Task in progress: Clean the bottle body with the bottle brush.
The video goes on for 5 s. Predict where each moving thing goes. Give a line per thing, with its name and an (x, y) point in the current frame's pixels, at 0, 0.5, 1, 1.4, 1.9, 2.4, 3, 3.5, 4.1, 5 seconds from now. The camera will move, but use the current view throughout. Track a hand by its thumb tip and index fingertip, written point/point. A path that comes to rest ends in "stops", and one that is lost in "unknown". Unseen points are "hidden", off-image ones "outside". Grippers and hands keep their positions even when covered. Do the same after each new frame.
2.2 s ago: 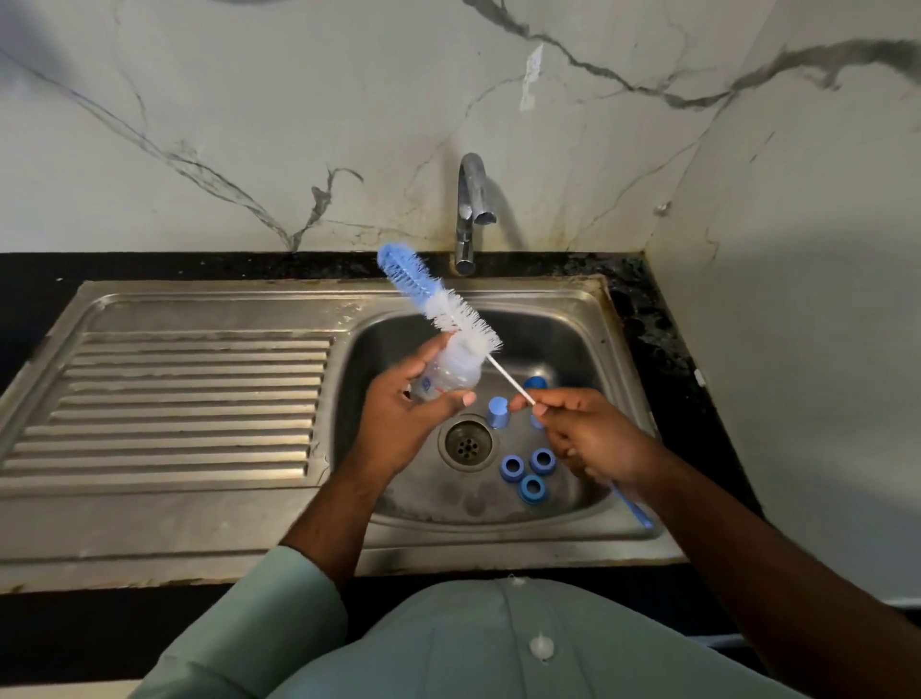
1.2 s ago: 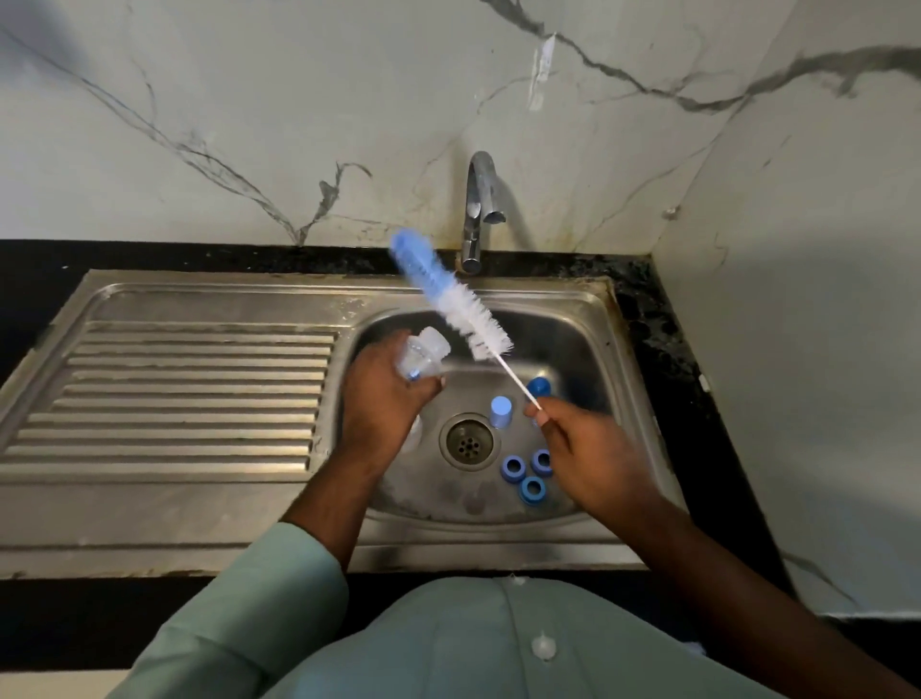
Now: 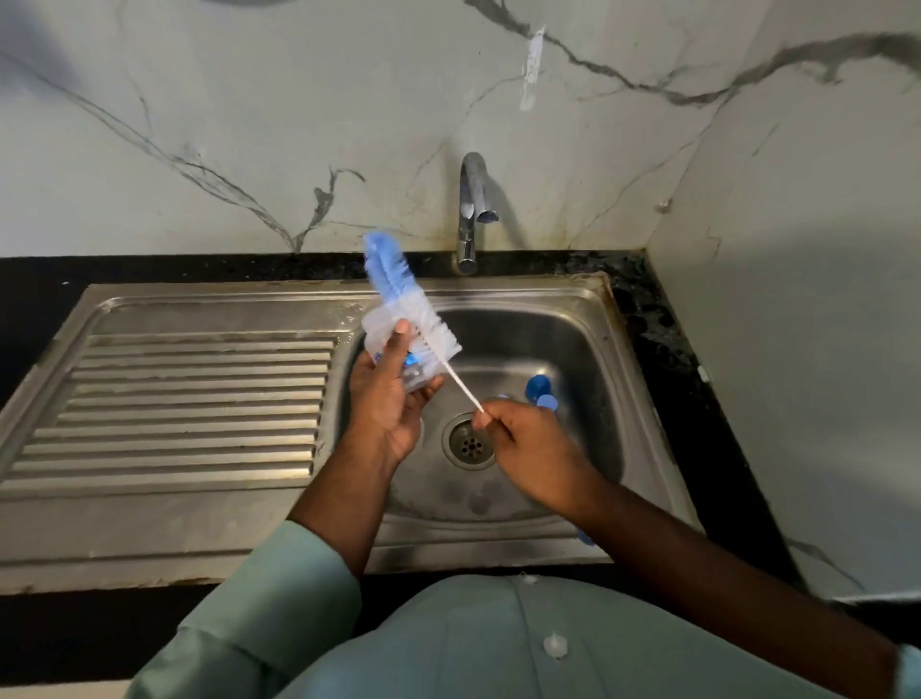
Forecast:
blue and white bottle brush: (436, 353) (433, 334) (437, 372) (448, 339) (436, 365) (435, 349) (439, 357) (453, 339) (453, 332) (453, 345)
clear baby bottle with cartoon print: (401, 350) (409, 345) (376, 329) (420, 352) (376, 331) (388, 331) (392, 329) (414, 327) (416, 333) (403, 326)
left hand: (412, 329)/(411, 328) (415, 328)/(420, 328) (387, 311)/(390, 313) (423, 325)/(426, 324) (388, 306)/(397, 308) (369, 305)/(394, 313) (408, 320)/(410, 317) (413, 315)/(420, 315) (429, 317)/(434, 314) (385, 306)/(425, 316)
right hand: (490, 423)/(476, 433) (488, 401)/(472, 407) (492, 444)/(483, 455) (498, 405)/(480, 409) (489, 436)/(476, 444) (481, 411)/(465, 413) (480, 421)/(465, 431) (488, 403)/(472, 405) (498, 395)/(481, 399) (498, 413)/(482, 420)

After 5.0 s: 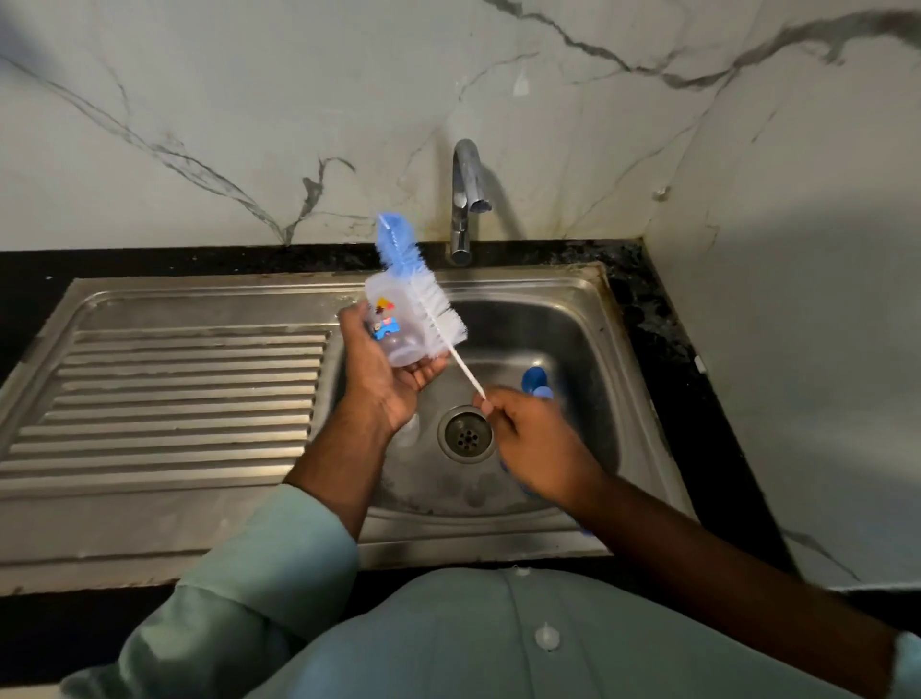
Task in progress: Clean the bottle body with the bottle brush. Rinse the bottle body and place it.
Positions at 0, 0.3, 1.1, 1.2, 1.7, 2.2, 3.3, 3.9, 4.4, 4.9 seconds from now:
blue and white bottle brush: (446, 339) (450, 344) (456, 336) (455, 357) (637, 348) (707, 358) (668, 422) stops
clear baby bottle with cartoon print: (394, 320) (398, 318) (395, 325) (384, 322) (513, 330) (600, 365) (464, 326) (473, 323) (457, 308) (459, 303)
chrome faucet handle: (459, 241) (459, 241) (459, 241) (459, 241) (459, 241) (459, 241) (452, 248) (438, 259) (427, 268) (431, 263)
left hand: (376, 300)/(418, 309) (374, 284)/(416, 304) (360, 308)/(428, 304) (354, 306)/(420, 300) (510, 304)/(537, 327) (631, 359)/(600, 350) (461, 299)/(460, 325) (462, 302)/(470, 323) (450, 293)/(457, 301) (447, 288)/(460, 297)
right hand: (492, 408)/(476, 415) (493, 413)/(479, 421) (504, 407)/(487, 398) (504, 428)/(485, 409) (631, 420)/(616, 406) (694, 420)/(699, 419) (464, 260)/(432, 235) unknown

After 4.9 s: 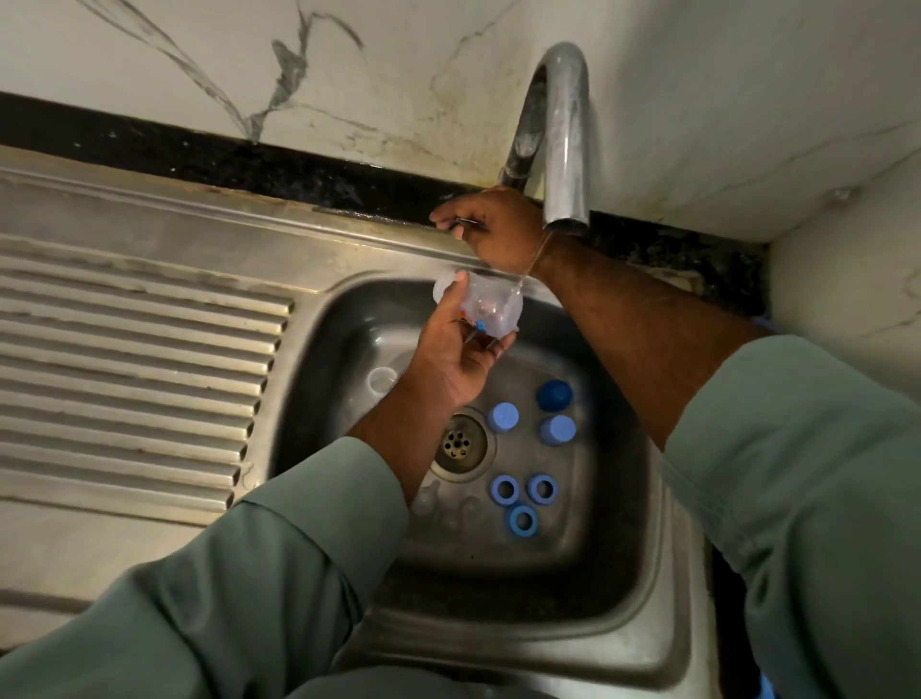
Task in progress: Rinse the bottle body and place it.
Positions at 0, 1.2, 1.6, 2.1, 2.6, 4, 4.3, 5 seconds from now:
clear baby bottle with cartoon print: (484, 304) (485, 319) (489, 318) (498, 349) (487, 338) (500, 343) (489, 330) (517, 322)
left hand: (472, 281)/(487, 293) (484, 292)/(489, 301) (483, 284)/(496, 298) (515, 332)/(495, 316) (500, 361)/(488, 301) (501, 317)/(509, 327) (492, 310)/(477, 312) (522, 314)/(506, 306)
right hand: (467, 230)/(439, 217) (475, 235)/(440, 226) (473, 238)/(441, 236) stops

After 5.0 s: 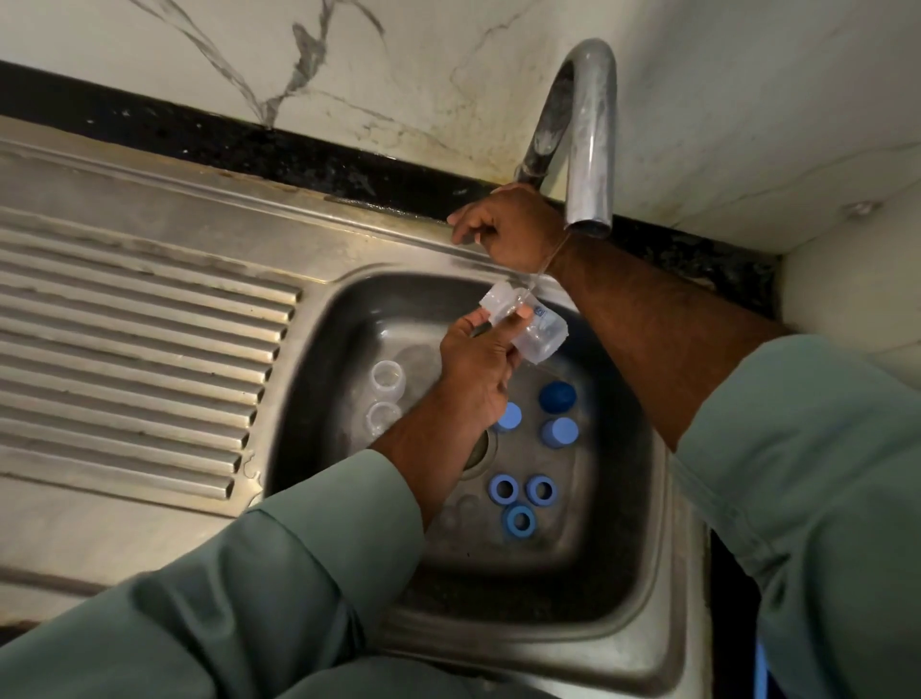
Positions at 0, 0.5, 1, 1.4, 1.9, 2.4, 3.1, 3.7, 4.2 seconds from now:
clear baby bottle with cartoon print: (527, 323) (487, 309) (491, 319) (503, 322) (493, 333) (514, 323) (495, 349) (494, 340) (494, 332)
left hand: (532, 315)/(516, 307) (465, 294)/(485, 299) (482, 302)/(504, 306) (494, 289)/(506, 311) (480, 305)/(506, 336) (498, 302)/(526, 330) (521, 360)/(495, 318) (505, 366)/(486, 309) (519, 352)/(491, 307)

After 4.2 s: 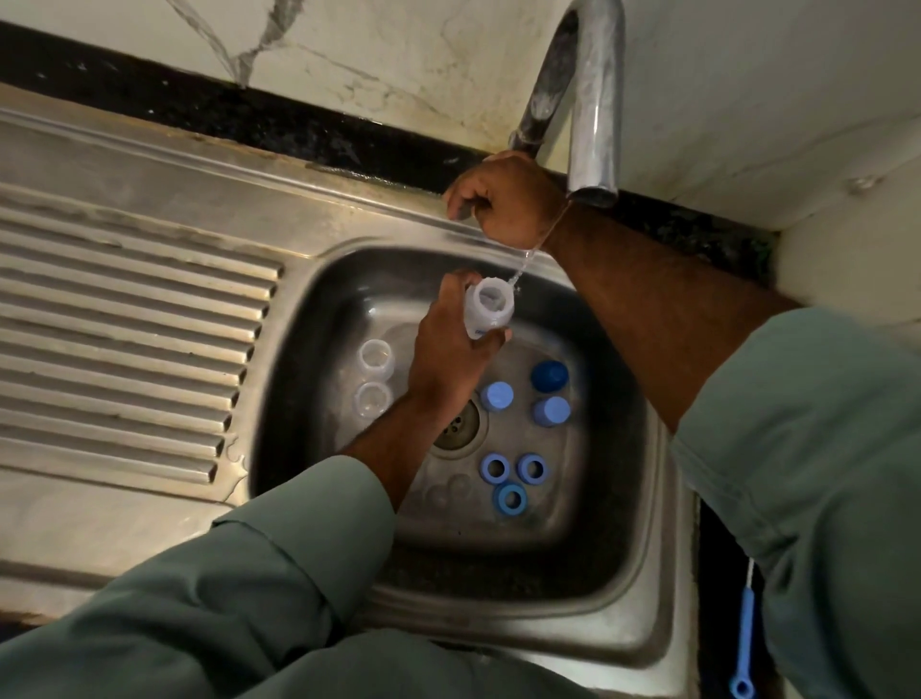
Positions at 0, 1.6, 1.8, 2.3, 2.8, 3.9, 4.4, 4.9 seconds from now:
clear baby bottle with cartoon print: (486, 310) (488, 302) (481, 329) (495, 335) (485, 313) (333, 407) outside outside
chrome faucet handle: (468, 205) (477, 191) (475, 191) (477, 193) (513, 183) (519, 166) stops
left hand: (512, 331)/(483, 283) (515, 335)/(494, 288) (499, 340)/(484, 291) (509, 351)/(499, 302) (486, 340)/(505, 277) (333, 469)/(303, 391) outside outside
right hand: (485, 209)/(453, 215) (498, 202)/(482, 181) (510, 220)/(498, 198) (492, 207)/(481, 168) (518, 214)/(523, 181) (436, 422)/(435, 423) outside outside

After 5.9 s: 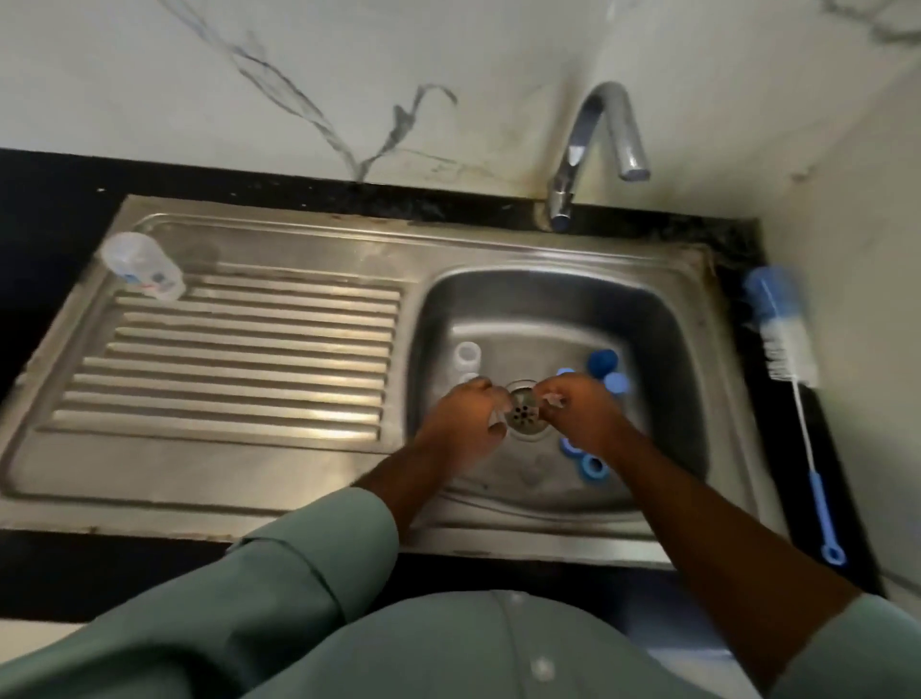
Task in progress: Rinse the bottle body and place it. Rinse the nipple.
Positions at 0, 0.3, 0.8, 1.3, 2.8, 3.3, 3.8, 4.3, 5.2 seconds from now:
clear bottle nipple: hidden hidden hidden (536, 333) (556, 299) stops
chrome faucet handle: (563, 199) (563, 199) (563, 199) (563, 199) (527, 222) stops
left hand: (504, 424)/(509, 405) (527, 466)/(533, 446) (540, 435)/(532, 433) (532, 326)/(544, 328) (544, 287)/(569, 296) (547, 281)/(568, 290) (561, 286)/(560, 277) (564, 294)/(556, 283) (566, 300)/(556, 292)
right hand: (544, 412)/(540, 421) (576, 444)/(570, 425) (567, 447)/(560, 432) (583, 288)/(583, 274) (541, 235)/(520, 223) (533, 241)/(521, 218) (532, 243)/(521, 217) stops

